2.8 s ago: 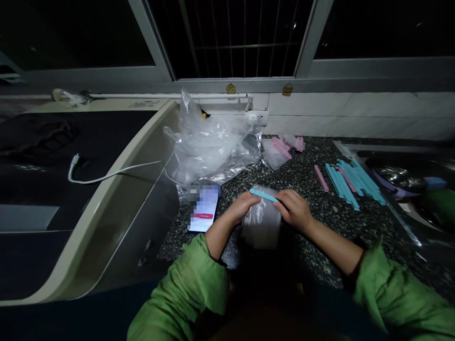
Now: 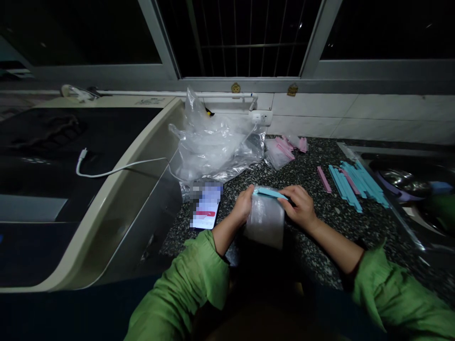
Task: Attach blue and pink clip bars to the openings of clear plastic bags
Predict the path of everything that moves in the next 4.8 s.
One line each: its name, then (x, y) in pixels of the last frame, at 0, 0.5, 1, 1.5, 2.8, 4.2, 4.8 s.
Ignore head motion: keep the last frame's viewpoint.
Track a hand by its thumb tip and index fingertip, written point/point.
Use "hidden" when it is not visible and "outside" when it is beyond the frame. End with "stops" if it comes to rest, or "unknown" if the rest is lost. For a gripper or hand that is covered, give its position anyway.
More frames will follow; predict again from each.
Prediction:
blue clip bar: (269, 193) (270, 191) (272, 191) (274, 192) (269, 188) (275, 184) (274, 184)
folded clear plastic bag: (265, 219) (265, 218) (266, 217) (265, 215) (242, 210) stops
left hand: (255, 183)/(255, 197) (254, 183)/(256, 195) (254, 182)/(257, 195) (252, 180)/(254, 194) (223, 180)/(229, 190) (222, 182)/(228, 186) (222, 181)/(229, 186)
right hand: (280, 197)/(276, 194) (282, 196)/(278, 192) (284, 195)/(281, 192) (289, 193)/(287, 190) (285, 187)/(283, 182) (297, 180)/(294, 177) (298, 180)/(295, 178)

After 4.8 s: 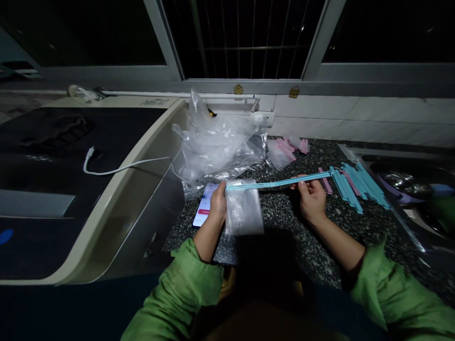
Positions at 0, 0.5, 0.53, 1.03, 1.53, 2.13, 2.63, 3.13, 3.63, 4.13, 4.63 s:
blue clip bar: (276, 184) (278, 187) (278, 188) (279, 192) (281, 195) (287, 193) (296, 184) (285, 193) (283, 197) (280, 197) (275, 191)
folded clear plastic bag: (244, 208) (245, 209) (246, 209) (246, 212) (246, 213) (253, 208) (255, 208) (256, 212) (254, 214) (253, 211) (249, 208)
left hand: (224, 181)/(231, 186) (227, 181)/(234, 187) (228, 181)/(234, 187) (230, 183)/(234, 188) (232, 181)/(237, 188) (252, 197)/(250, 191) (252, 196)/(250, 193) (254, 196)/(253, 196) (254, 196)/(252, 199) (250, 193)/(249, 199) (245, 190)/(241, 196)
right hand: (299, 180)/(296, 178) (288, 187)/(289, 181) (287, 188)/(287, 181) (276, 195)/(275, 189) (276, 195)/(274, 195) (279, 193)/(279, 192) (288, 184)/(288, 184) (278, 193)/(278, 192) (274, 197)/(274, 197) (273, 198)/(273, 197) (284, 194)/(287, 190)

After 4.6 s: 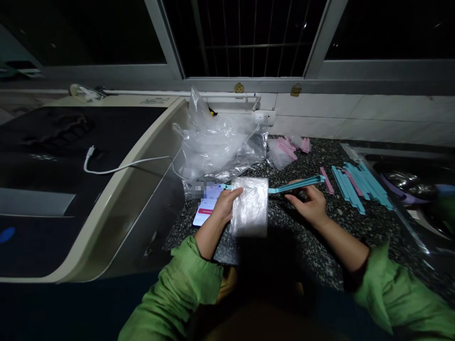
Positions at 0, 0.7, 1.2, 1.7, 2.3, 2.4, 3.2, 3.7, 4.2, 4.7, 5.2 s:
blue clip bar: (276, 190) (277, 195) (279, 196) (281, 196) (271, 192) (269, 192) (264, 194) (262, 195) stops
folded clear plastic bag: (250, 207) (252, 210) (254, 211) (256, 213) (256, 216) (256, 216) (257, 218) stops
left hand: (245, 189)/(242, 195) (250, 190)/(244, 199) (252, 192)/(247, 200) (255, 194)/(251, 201) (258, 196)/(252, 203) (258, 196)/(252, 204) (259, 197)/(252, 205) (259, 197)/(254, 205) stops
right hand: (285, 194)/(288, 190) (289, 192)/(288, 189) (286, 194)/(288, 194) (282, 197)/(282, 194) (276, 200)/(275, 197) (276, 200)/(274, 198) (273, 202)/(270, 199) (272, 203)/(269, 199) stops

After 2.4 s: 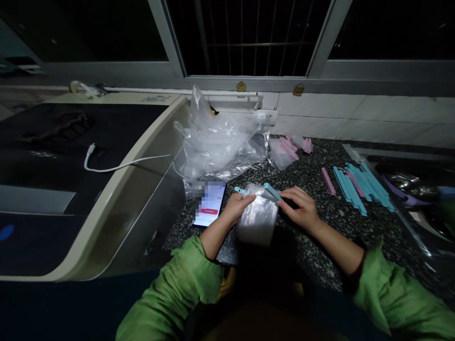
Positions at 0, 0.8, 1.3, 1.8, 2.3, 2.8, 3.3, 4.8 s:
blue clip bar: (271, 192) (266, 194) (263, 195) (262, 196) (261, 197) (260, 197) (259, 196) (264, 204)
folded clear plastic bag: (257, 216) (258, 218) (258, 219) (258, 220) (258, 220) (257, 220) (255, 218) (255, 226)
right hand: (278, 200)/(276, 198) (275, 202)/(272, 199) (274, 203)/(270, 199) (272, 203)/(269, 199) (271, 204)/(268, 200) (271, 205)/(267, 200) (267, 202)/(263, 200) (265, 202)/(263, 191)

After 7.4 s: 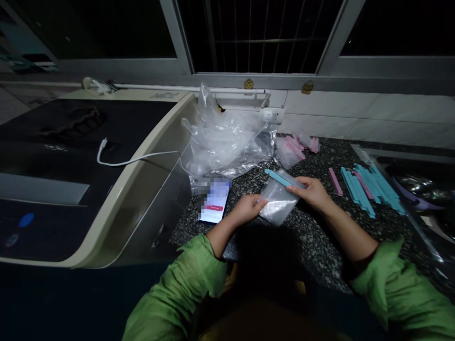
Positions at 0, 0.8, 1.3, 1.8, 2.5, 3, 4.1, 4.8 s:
blue clip bar: (282, 180) (272, 195) (268, 182) (261, 177) (270, 186) (268, 187) (301, 158) (313, 138)
folded clear plastic bag: (279, 198) (272, 219) (270, 198) (267, 194) (272, 204) (269, 205) (289, 164) (299, 140)
left hand: (267, 202)/(265, 209) (272, 198)/(263, 201) (256, 184)/(252, 191) (251, 181)/(248, 186) (259, 185)/(255, 187) (269, 197)/(264, 194) (274, 162)/(276, 164) (295, 154)/(286, 139)
right hand: (286, 188)/(286, 187) (276, 202)/(277, 201) (280, 193)/(282, 194) (279, 203)/(284, 205) (292, 189)/(291, 182) (288, 193)/(288, 189) (305, 171)/(306, 170) (311, 149)/(313, 151)

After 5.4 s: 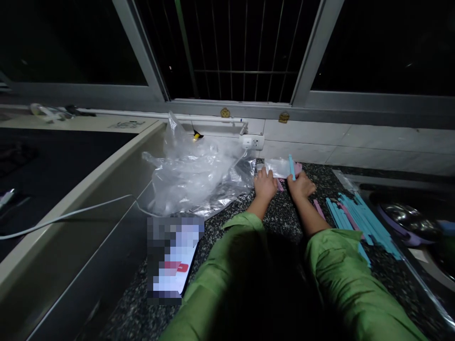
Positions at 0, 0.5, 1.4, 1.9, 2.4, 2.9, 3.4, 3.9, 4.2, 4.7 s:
large clear plastic bag: hidden hidden (191, 174) (194, 171) (196, 170) (199, 158) (227, 148) (291, 256) (297, 303) (275, 258)
left hand: (275, 179)/(271, 170) (276, 180)/(271, 173) (222, 177)/(221, 167) (172, 161)/(174, 155) (177, 160)/(179, 151) (169, 165)/(174, 166) (167, 159)/(175, 147) (215, 245)/(225, 232) (229, 282)/(234, 271) (212, 264)/(220, 250)
right hand: (292, 175)/(295, 177) (290, 174)/(294, 175) (231, 166)/(232, 162) (194, 170)/(195, 164) (203, 153)/(204, 156) (225, 137)/(224, 139) (267, 163)/(265, 166) (359, 252)/(357, 256) (349, 287)/(352, 288) (304, 218)/(307, 219)

